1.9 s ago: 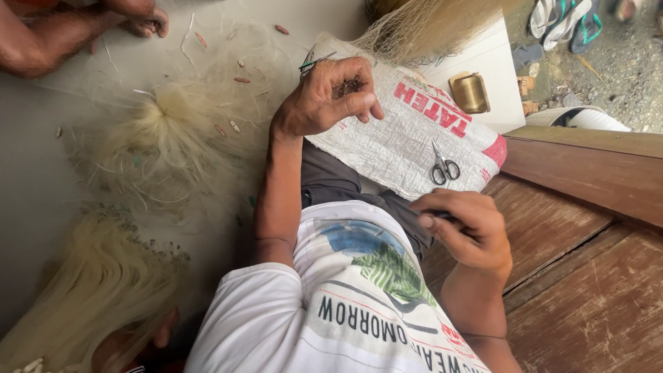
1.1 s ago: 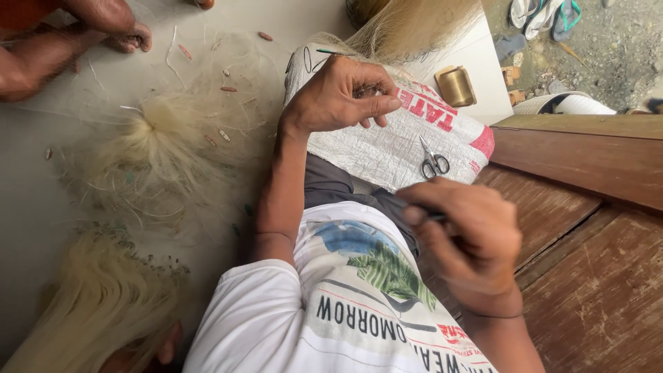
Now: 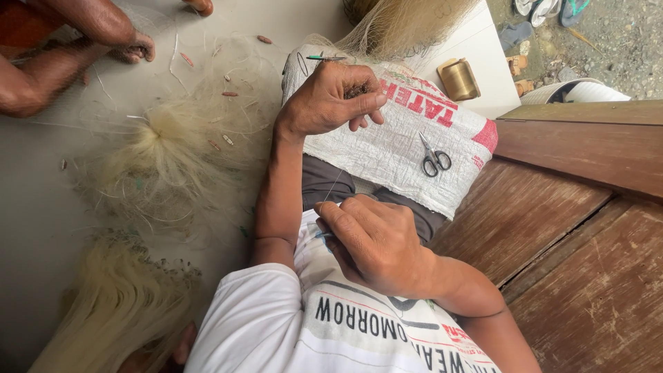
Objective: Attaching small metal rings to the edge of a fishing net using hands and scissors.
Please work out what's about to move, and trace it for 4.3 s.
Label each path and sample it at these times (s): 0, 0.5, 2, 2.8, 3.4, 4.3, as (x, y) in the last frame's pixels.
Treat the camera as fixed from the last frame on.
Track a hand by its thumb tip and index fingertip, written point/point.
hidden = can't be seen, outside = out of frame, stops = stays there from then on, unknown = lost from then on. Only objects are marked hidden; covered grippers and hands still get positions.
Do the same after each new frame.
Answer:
black-handled scissors: (433, 159) (433, 159) (458, 180) (446, 178) (433, 201) (456, 188)
black netting needle: (324, 229) (325, 244) hidden hidden hidden (419, 188)
beige nylon fishing net: (399, 27) (405, 29) outside outside (449, 20) (431, 41)
left hand: (384, 102)/(377, 109) (380, 101)/(375, 111) (370, 108)/(380, 108) (378, 64)/(390, 67) (383, 81)/(394, 80) (398, 79)/(410, 69)
right hand: (327, 223)/(319, 205) (327, 237)/(315, 219) (453, 188)/(447, 175) (463, 182)/(458, 163) (446, 188)/(438, 176) (400, 177)/(411, 162)

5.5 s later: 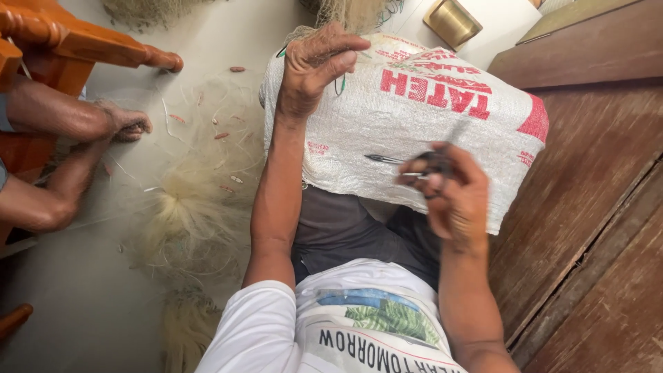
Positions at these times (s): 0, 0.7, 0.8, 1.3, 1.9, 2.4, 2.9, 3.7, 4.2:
black-handled scissors: (440, 157) (358, 106) (360, 103) (363, 95) (363, 97) (408, 123) (457, 147) (456, 155) (456, 155)
beige nylon fishing net: (352, 16) (356, 17) (358, 18) (359, 19) (357, 22) (349, 21) (310, 37) (316, 39) (333, 18)
metal ring with green tie: (338, 84) (349, 84) (350, 84) (351, 84) (352, 85) (343, 91) (327, 106) (322, 110) (322, 103)
left hand: (355, 62)/(363, 48) (353, 67)/(370, 51) (354, 68)/(372, 53) (353, 72)/(373, 56) (354, 74)/(372, 59) (327, 53)/(346, 36) (291, 60)/(305, 75) (316, 80)/(310, 74) (307, 70)/(306, 61)
right hand: (430, 181)/(436, 144) (345, 121)/(359, 92) (349, 115)/(363, 88) (350, 109)/(366, 78) (351, 111)/(364, 81) (392, 138)/(406, 109) (457, 160)/(468, 141) (392, 283)/(342, 314) (391, 254)/(344, 263)

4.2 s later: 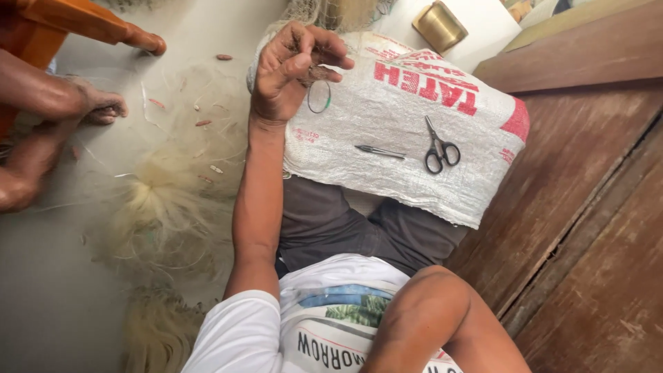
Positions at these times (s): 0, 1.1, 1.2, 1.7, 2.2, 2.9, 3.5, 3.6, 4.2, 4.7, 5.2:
black netting needle: (379, 151) (379, 151) (379, 151) (390, 157) (503, 80) (461, 125) (431, 156) (427, 161) (400, 145) (429, 162) (398, 99)
beige nylon fishing net: (337, 13) (331, 23) (325, 25) (308, 29) (308, 34) (304, 17) outside outside (282, 20) (278, 21) (299, 2)
metal ring with green tie: (319, 96) (328, 93) (331, 93) (333, 91) (330, 97) (316, 99) (344, 131) (414, 104) (426, 99) (373, 129) (373, 129)
metal ring with yellow tie: hidden hidden hidden hidden hidden hidden hidden hidden (392, 136) (414, 136) hidden
metal ring with green tie: hidden hidden hidden hidden hidden hidden hidden hidden (235, 116) (238, 109) (257, 104)
left hand: (307, 62)/(306, 54) (319, 72)/(321, 40) (317, 72)/(321, 61) (311, 81)/(308, 74) (297, 78)/(298, 75) (267, 76)/(269, 73) (240, 117)/(258, 98) (257, 104)/(271, 82) (274, 89)/(277, 77) (272, 91)/(285, 81) (328, 100)/(310, 86)
right hand: (387, 242)/(338, 252) (388, 158)/(388, 136) (393, 146)/(398, 133) (388, 162)/(390, 154) (510, 74)/(518, 48) (386, 70)/(396, 47) (460, 155)/(469, 135) (417, 161)/(425, 159) (381, 139)/(383, 139) (419, 154)/(421, 140) (358, 93)/(367, 96)

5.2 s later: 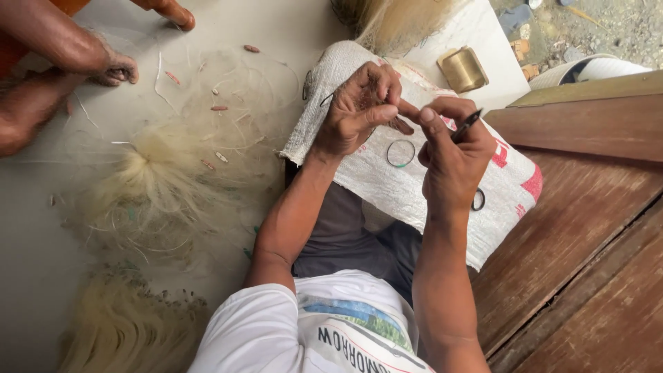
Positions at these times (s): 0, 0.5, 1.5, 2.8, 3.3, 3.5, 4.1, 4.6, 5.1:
black-handled scissors: (478, 198) (478, 198) (478, 198) (487, 193) (439, 136) (441, 133) (445, 128) (442, 133) (439, 138)
black netting needle: (465, 125) (451, 123) (441, 114) (507, 218) (444, 174) (446, 172) (447, 169) (443, 173) (442, 178)
beige nylon fishing net: (399, 25) (398, 27) (391, 30) (412, 37) (423, 35) (421, 38) stops
metal ring with green tie: (327, 99) (322, 93) (315, 93) hidden hidden hidden hidden hidden hidden
left hand: (393, 113)/(382, 97) (378, 97)/(367, 89) (372, 98)/(352, 89) (395, 116)/(375, 108) (389, 130)/(382, 124) (388, 130)/(382, 122) (391, 133)/(382, 125) stops
right hand: (426, 113)/(431, 118) (419, 111)/(422, 115) (409, 104)/(407, 105) (476, 206)/(495, 184) (427, 138)/(446, 123) (428, 133)/(449, 118) (432, 129)/(447, 113) (436, 136)/(444, 121) (437, 141)/(444, 127)

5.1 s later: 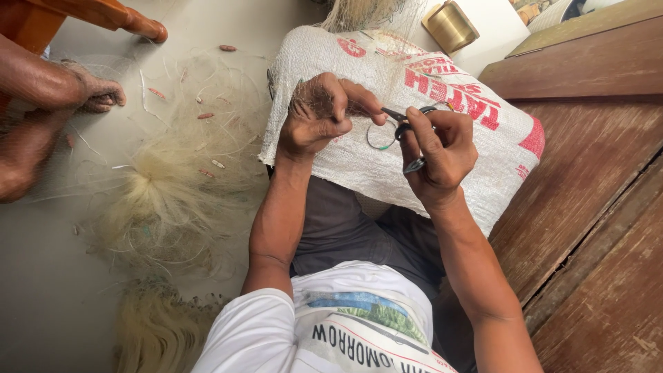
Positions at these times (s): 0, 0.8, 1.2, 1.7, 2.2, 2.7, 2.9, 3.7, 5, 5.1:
black-handled scissors: (406, 120) (453, 189) stops
black netting needle: (415, 165) (501, 189) (471, 157) (401, 83) (451, 59) outside outside (454, 83) (561, 164) (562, 163)
beige nylon fishing net: (366, 16) (348, 22) (353, 15) (356, 3) (364, 3) (363, 4) (359, 5) (349, 9) (351, 18) (348, 19)
left hand: (348, 125)/(338, 120) (347, 91)/(318, 83) (351, 88)/(325, 82) (353, 98)/(325, 82) (362, 107)/(331, 88) (365, 106)/(332, 92) (362, 110)/(333, 92) (350, 95)/(319, 82) (346, 88)/(319, 76) (345, 89)/(319, 76)
right hand: (408, 122)/(410, 107) (482, 178)/(488, 173) (495, 137)/(487, 128) (384, 100)/(375, 92) (439, 54)/(432, 42) outside outside/(488, 11) (419, 81)/(416, 84) (558, 152)/(529, 148) (561, 154)/(530, 149)

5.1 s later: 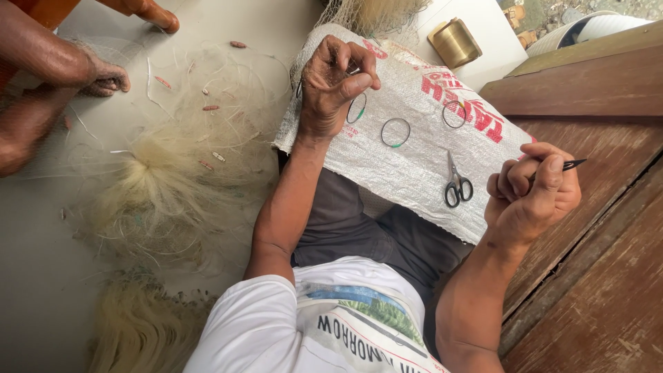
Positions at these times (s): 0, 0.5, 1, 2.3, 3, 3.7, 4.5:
black netting needle: (562, 167) (519, 148) (405, 73) hidden (398, 99) (417, 105) hidden
right hand: (562, 158)/(533, 154) (525, 139)/(509, 131) (402, 79)/(388, 63) (309, 203)/(300, 192) (392, 112)/(404, 89) (429, 98)/(431, 76) (450, 136)/(452, 121)

